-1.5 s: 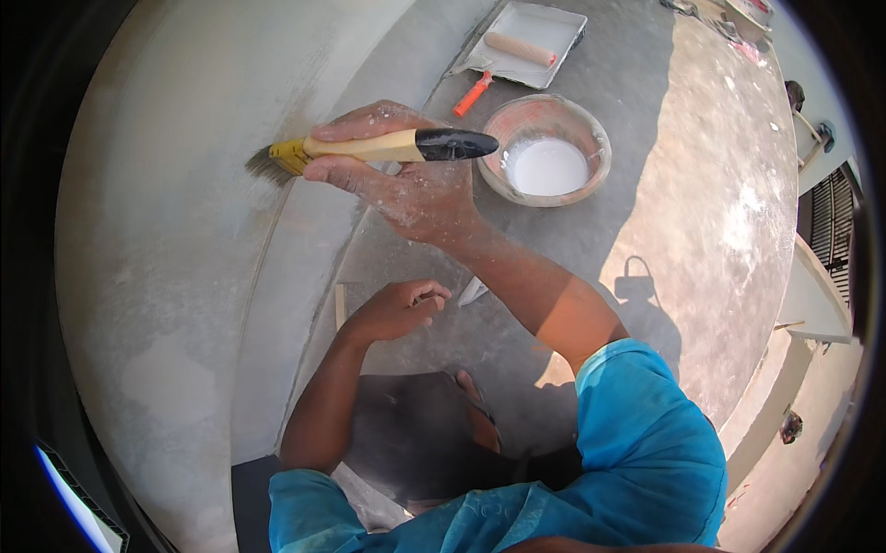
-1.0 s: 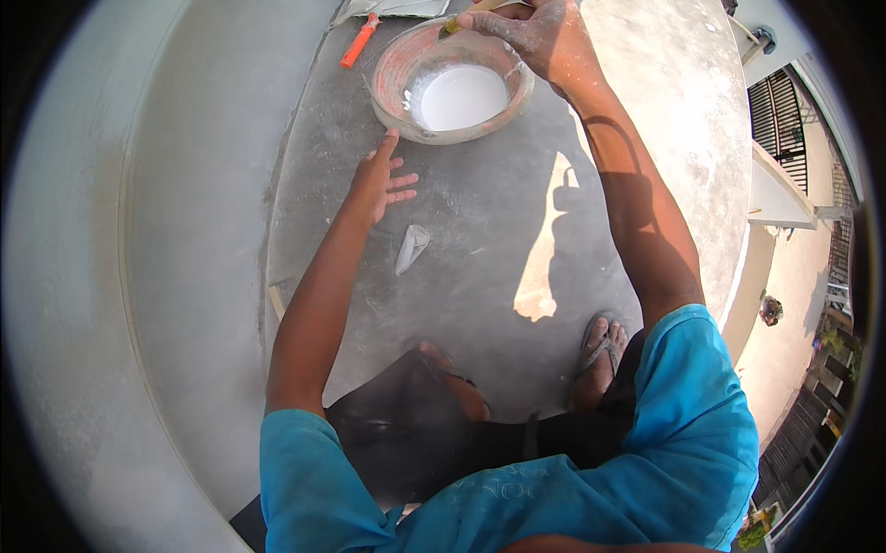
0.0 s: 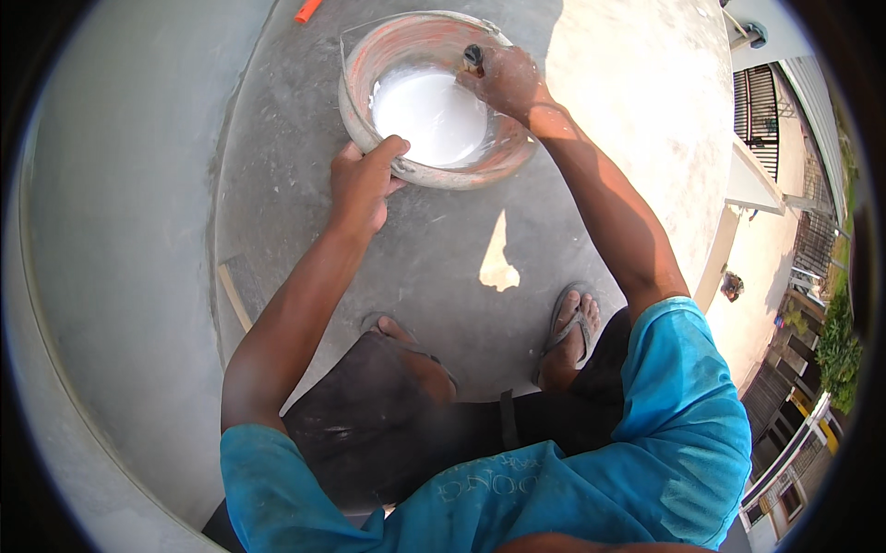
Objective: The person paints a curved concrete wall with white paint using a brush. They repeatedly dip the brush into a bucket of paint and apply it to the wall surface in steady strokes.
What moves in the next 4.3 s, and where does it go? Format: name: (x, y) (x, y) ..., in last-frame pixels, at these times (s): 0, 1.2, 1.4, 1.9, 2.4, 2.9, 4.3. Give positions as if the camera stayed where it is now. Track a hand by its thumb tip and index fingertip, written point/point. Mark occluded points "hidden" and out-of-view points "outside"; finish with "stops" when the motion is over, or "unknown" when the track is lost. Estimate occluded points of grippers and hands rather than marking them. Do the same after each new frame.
wooden paintbrush with gold ferrule and black tip: (471, 64) outside outside hidden outside outside (369, 505)
worn reddish bucket of white paint: (439, 101) (552, 21) (509, 47) (473, 70) (450, 107) (414, 145) (435, 133)
left hand: (404, 140)/(395, 133) (401, 156)/(381, 157) (366, 180)/(353, 180) (353, 210)/(344, 204) (352, 224)/(344, 219) (350, 237)/(344, 232) (372, 229)/(361, 226)
right hand: (465, 75)/(468, 63) outside unknown

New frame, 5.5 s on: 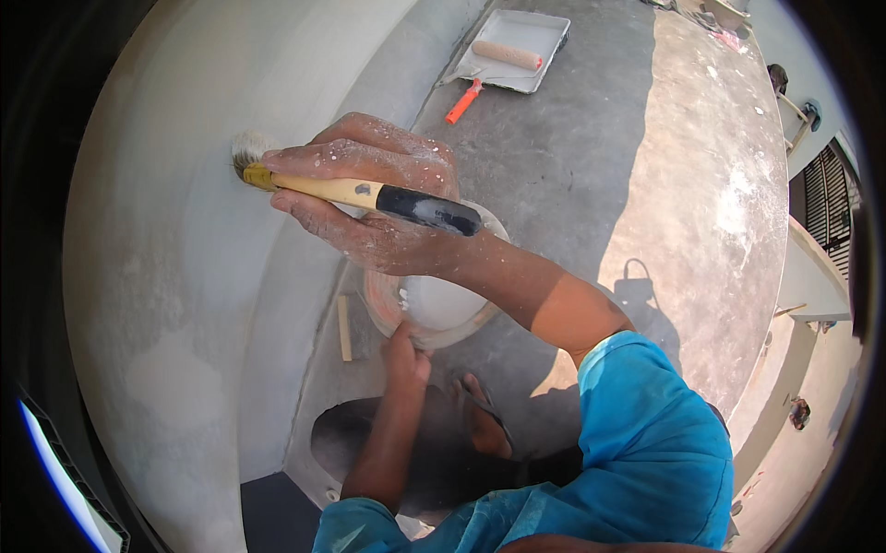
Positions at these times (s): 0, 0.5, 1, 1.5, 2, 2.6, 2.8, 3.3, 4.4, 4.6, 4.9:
wooden paintbrush with gold ferrule and black tip: (325, 188) (254, 385) (304, 251) (448, 74) (441, 236) (463, 216) (470, 201) (360, 76) outside outside outside
worn reddish bucket of white paint: (436, 281) (446, 264) (457, 262) (450, 271) (453, 276) (454, 273) (453, 264) (443, 269) stops
left hand: (410, 324)/(404, 312) (409, 326)/(407, 315) (412, 321)/(406, 310) (418, 321)/(409, 308) (424, 320)/(411, 300) (425, 320)/(411, 299) (425, 316)/(408, 295) (427, 317)/(409, 300) (418, 325)/(402, 307) stops
right hand: (294, 156)/(295, 129) (239, 341)/(206, 332) (289, 237)/(275, 218) (404, 87)/(415, 62) (447, 246)/(451, 233) (455, 222)/(455, 211) (470, 194)/(456, 194) (357, 88)/(376, 46) outside outside outside

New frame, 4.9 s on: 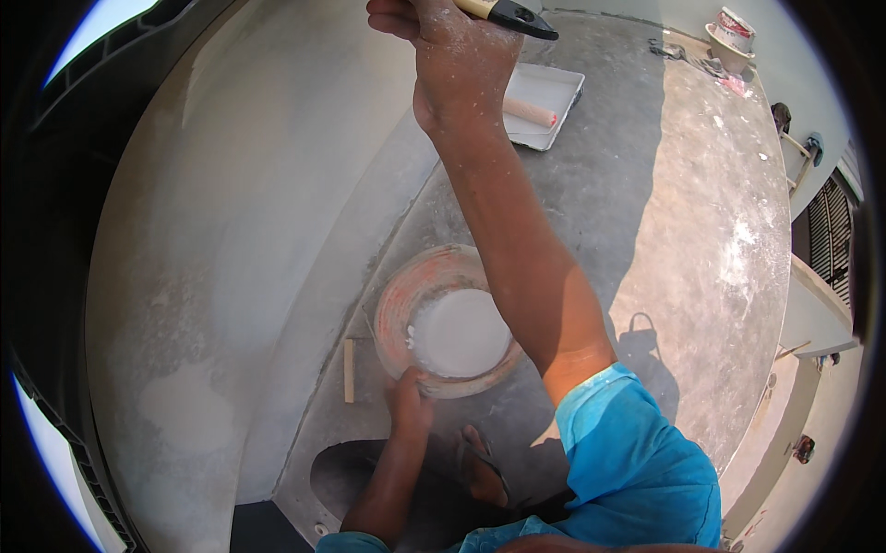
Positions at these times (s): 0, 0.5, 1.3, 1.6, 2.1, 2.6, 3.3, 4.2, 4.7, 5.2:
wooden paintbrush with gold ferrule and black tip: (465, 6) (400, 10) (348, 42) (320, 65) (303, 93) (272, 140) (232, 308) (292, 82) (327, 42) (540, 9)
worn reddish bucket of white paint: (450, 322) (452, 323) (448, 323) (445, 324) (448, 324) (448, 327) (468, 308) (447, 321) (451, 319) (455, 319)
right hand: outside outside (314, 22)/(333, 44) (285, 50)/(318, 67) (254, 96)/(286, 96) (217, 136)/(259, 143) (186, 291)/(205, 279) (288, 64)/(308, 42) (296, 42)/(311, 29) outside

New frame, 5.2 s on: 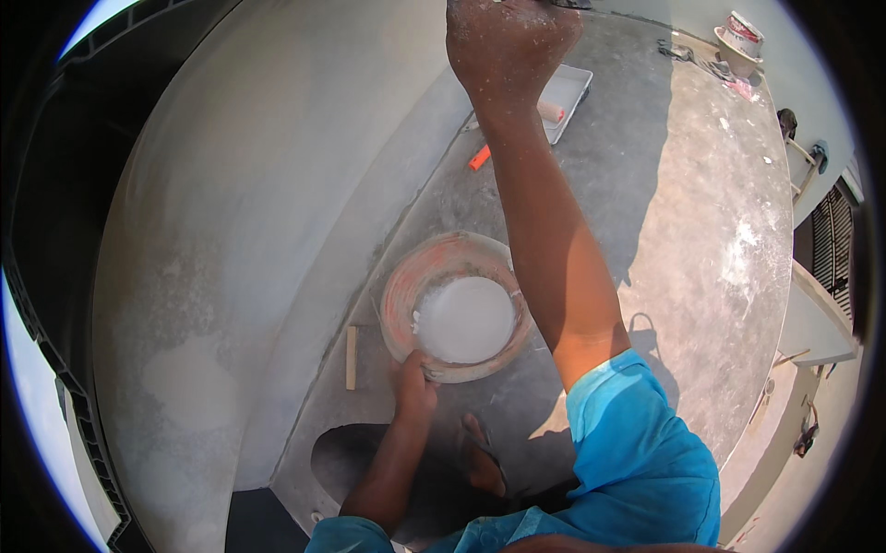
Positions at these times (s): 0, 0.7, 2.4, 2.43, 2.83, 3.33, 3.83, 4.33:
wooden paintbrush with gold ferrule and black tip: (554, 3) hidden hidden hidden hidden (557, 7) (286, 245) (412, 93)
right hand: outside outside outside outside outside outside (243, 272)/(246, 248) (374, 98)/(386, 82)

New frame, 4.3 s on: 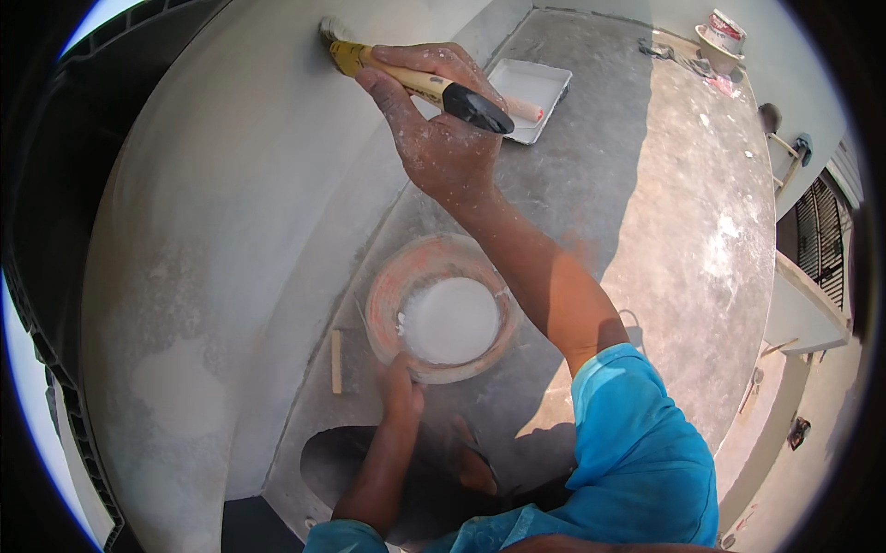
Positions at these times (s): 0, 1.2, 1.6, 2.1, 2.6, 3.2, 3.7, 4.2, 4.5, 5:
wooden paintbrush with gold ferrule and black tip: (401, 77) (470, 263) (474, 277) (487, 263) (493, 265) (489, 265) hidden hidden hidden (374, 238)
worn reddish bucket of white paint: (443, 308) (493, 303) (495, 302) (494, 301) (487, 303) (478, 315) (478, 315) (460, 280) (471, 315) (413, 380)
left hand: (409, 356)/(395, 340) (434, 355)/(427, 336) (437, 352)/(430, 336) (430, 339)/(424, 334) (430, 339)/(427, 331) (346, 314)/(368, 320) (363, 299)/(375, 303) (436, 307)/(441, 292) (408, 344)/(415, 325) (366, 388)/(373, 370)
right hand: (363, 82)/(377, 65) (466, 276)/(473, 262) (469, 287)/(467, 273) (474, 250)/(492, 255) (487, 248)/(488, 259) (493, 252)/(492, 268) unknown

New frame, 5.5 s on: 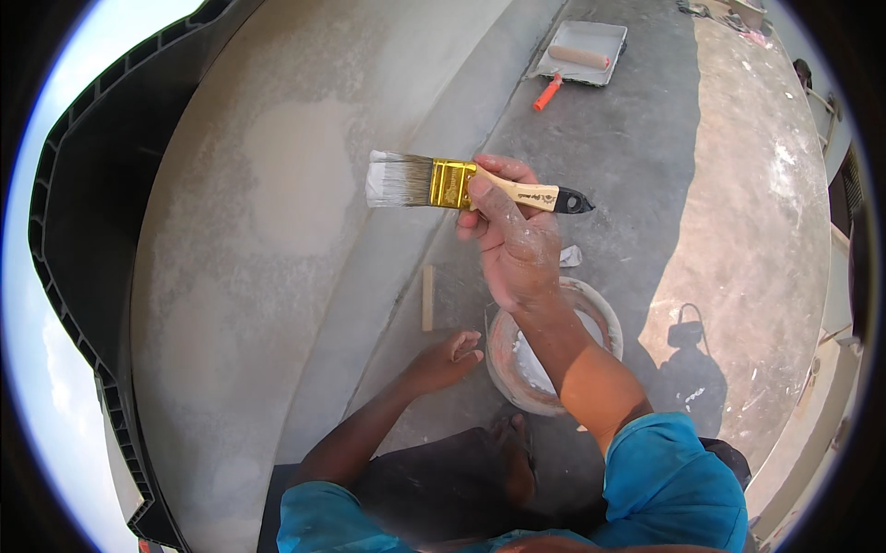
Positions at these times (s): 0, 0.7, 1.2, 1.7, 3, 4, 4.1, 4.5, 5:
wooden paintbrush with gold ferrule and black tip: (485, 188) outside (221, 215) (347, 47) (341, 53) (376, 20) (383, 17) (403, 18) (277, 134)
left hand: (483, 359)/(474, 334) (447, 382)/(450, 376) (446, 376)/(447, 366) (445, 387)/(447, 378) (448, 396)/(447, 386) (444, 400)/(444, 391) (444, 399)/(444, 391) (446, 397)/(446, 389) (446, 390)/(446, 382)
right hand: (478, 182)/(476, 157) outside (184, 226)/(174, 189) (328, 31)/(335, 29) (335, 52)/(350, 29) (291, 9)/outside (297, 4)/outside (352, 7)/outside (247, 156)/(258, 135)

